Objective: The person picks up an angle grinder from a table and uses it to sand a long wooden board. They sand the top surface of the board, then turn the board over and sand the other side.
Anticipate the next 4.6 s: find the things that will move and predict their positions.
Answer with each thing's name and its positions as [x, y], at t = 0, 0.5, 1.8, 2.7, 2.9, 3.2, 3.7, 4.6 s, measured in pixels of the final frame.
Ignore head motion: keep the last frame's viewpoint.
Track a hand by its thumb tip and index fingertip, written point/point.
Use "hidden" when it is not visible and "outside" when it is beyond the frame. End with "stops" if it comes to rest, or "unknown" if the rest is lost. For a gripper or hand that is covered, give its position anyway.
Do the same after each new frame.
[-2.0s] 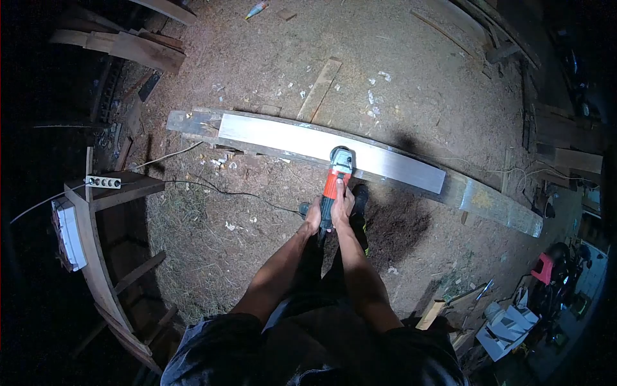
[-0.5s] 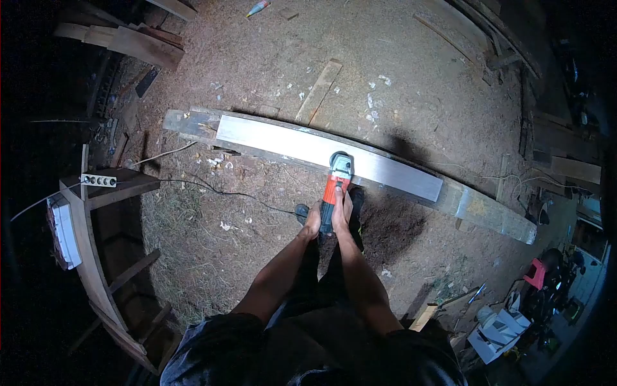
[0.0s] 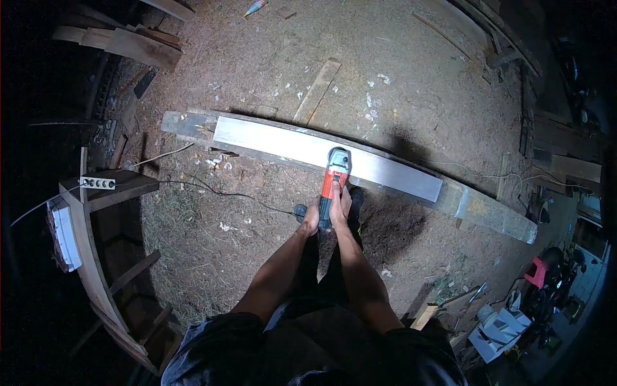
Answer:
orange and black angle grinder: [333, 186] [330, 191] [331, 186] [326, 191] [331, 180] [336, 182] [347, 203] [354, 194]
left hand: [318, 196]/[331, 199] [318, 203]/[331, 204] [318, 198]/[331, 202] [313, 202]/[327, 207] [317, 191]/[330, 197] [322, 192]/[337, 200] [329, 209]/[344, 216] [344, 204]/[354, 203]
right hand: [336, 182]/[336, 183] [332, 189]/[333, 191] [334, 181]/[333, 184] [329, 184]/[329, 189] [335, 173]/[333, 180] [342, 175]/[340, 179] [353, 196]/[350, 201] [360, 189]/[359, 193]

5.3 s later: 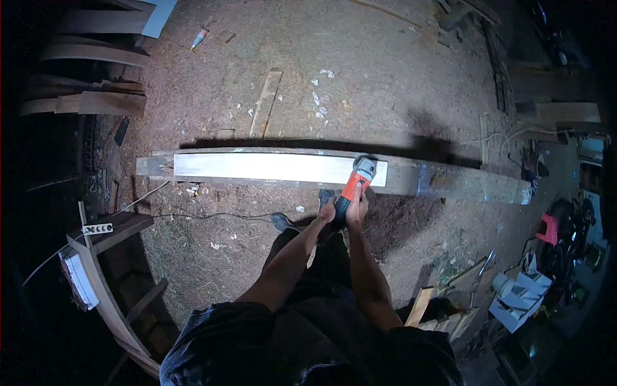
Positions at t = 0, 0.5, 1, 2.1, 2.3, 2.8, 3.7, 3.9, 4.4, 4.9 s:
orange and black angle grinder: [354, 188] [334, 187] [299, 201] [361, 197] [347, 198] [297, 204] [232, 201] [229, 199] [215, 203] [200, 203]
left hand: [324, 168]/[331, 166] [319, 199]/[327, 198] [291, 214]/[303, 211] [338, 206]/[339, 202] [325, 206]/[328, 206] [281, 209]/[294, 215] [224, 210]/[240, 217] [223, 211]/[237, 216] [212, 213]/[222, 216] [197, 214]/[206, 217]
right hand: [360, 183]/[353, 186] [336, 181]/[336, 184] [294, 195]/[299, 199] [367, 195]/[359, 196] [352, 196]/[346, 198] [297, 200]/[298, 202] [223, 198]/[230, 197] [225, 197]/[231, 196] [205, 200]/[214, 202] [190, 202]/[196, 208]

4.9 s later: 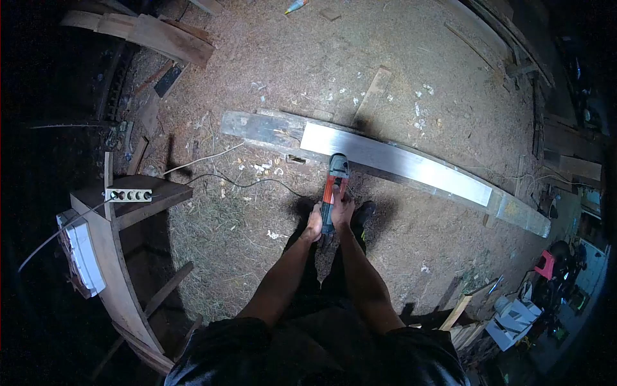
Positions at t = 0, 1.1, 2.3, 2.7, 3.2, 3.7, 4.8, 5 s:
orange and black angle grinder: [334, 190] [340, 189] [362, 192] [380, 193] [416, 200] [413, 201] [451, 213] [461, 213]
left hand: [316, 202]/[328, 207] [326, 201]/[339, 205] [347, 204]/[358, 204] [368, 202]/[376, 200] [397, 207]/[404, 209] [399, 211]/[404, 212] [440, 220]/[444, 222] [447, 219]/[450, 221]
right hand: [334, 188]/[333, 196] [343, 185]/[341, 189] [360, 195]/[364, 193] [378, 196]/[381, 194] [422, 200]/[422, 199] [418, 203]/[418, 201] [455, 214]/[452, 212] [468, 214]/[465, 213]

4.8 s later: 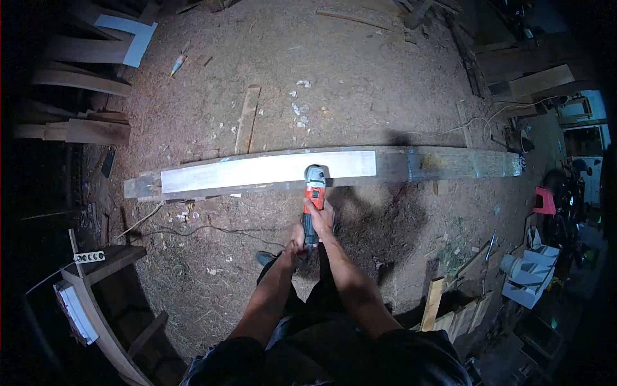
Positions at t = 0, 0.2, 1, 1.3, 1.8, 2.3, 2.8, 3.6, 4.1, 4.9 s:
orange and black angle grinder: [312, 202] [338, 196] [358, 196] [334, 199] [287, 203] [243, 206] [213, 211] [175, 206] [165, 210] [115, 250]
left hand: [303, 214]/[316, 214] [325, 209]/[335, 209] [336, 211]/[341, 210] [321, 214]/[332, 212] [279, 219]/[296, 217] [239, 222]/[257, 221] [207, 228]/[223, 231] [178, 223]/[191, 221] [168, 225]/[179, 219] [124, 266]/[135, 257]
right hand: [306, 201]/[311, 201] [334, 195]/[337, 195] [360, 193]/[361, 191] [330, 196]/[333, 196] [278, 204]/[286, 203] [232, 209]/[241, 205] [204, 212]/[215, 208] [164, 209]/[173, 205] [156, 213]/[162, 210] [105, 245]/[114, 249]

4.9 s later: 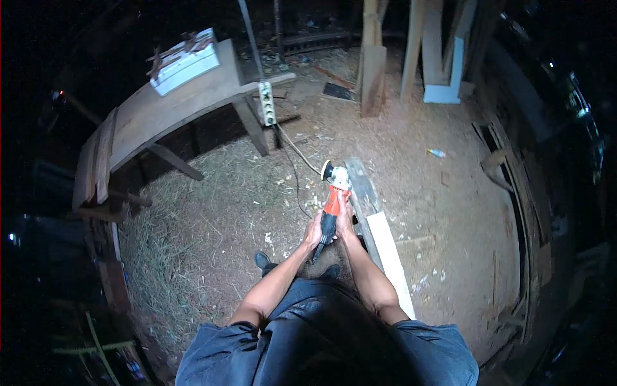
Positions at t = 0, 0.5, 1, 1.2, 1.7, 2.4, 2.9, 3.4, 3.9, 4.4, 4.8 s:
orange and black angle grinder: [334, 201] [264, 178] [231, 162] [232, 160] [285, 194] [378, 252] [387, 245] [387, 252] [393, 244] [392, 245] [385, 243]
long pale wooden board: [393, 268] [393, 268] [393, 268] [393, 268] [393, 268] [393, 268] [383, 292] [383, 301] [387, 298] [382, 296] [390, 292]
left hand: [317, 210]/[330, 226] [251, 186]/[263, 202] [220, 171]/[232, 183] [223, 163]/[236, 164] [285, 202]/[288, 202] [377, 267]/[376, 263] [387, 255]/[385, 252] [387, 264]/[385, 261] [394, 255]/[391, 252] [394, 255]/[391, 249] [385, 255]/[384, 250]
right hand: [342, 193]/[332, 196] [271, 165]/[264, 166] [236, 147]/[231, 151] [239, 146]/[230, 152] [297, 189]/[289, 186] [393, 288]/[412, 285] [395, 295]/[411, 284] [396, 306]/[414, 295] [398, 302]/[407, 293] [395, 298]/[404, 290] [401, 297]/[415, 289]

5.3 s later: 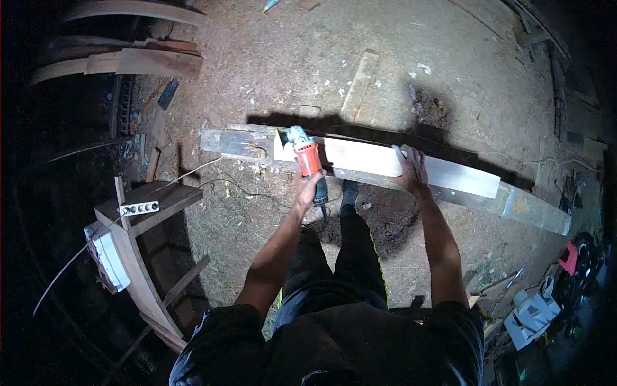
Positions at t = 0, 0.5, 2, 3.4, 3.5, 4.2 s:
orange and black angle grinder: [308, 161] [309, 163] [360, 202] [488, 228] [488, 226] [474, 221]
left hand: [323, 173]/[316, 165] [323, 172]/[318, 169] [358, 221]/[362, 224] [478, 232]/[477, 247] [478, 231]/[477, 246] [459, 227]/[459, 236]
right hand: [392, 177]/[397, 146] [396, 186]/[400, 155] [358, 205]/[357, 195] [498, 226]/[484, 220] [497, 224]/[483, 219] [483, 224]/[475, 221]

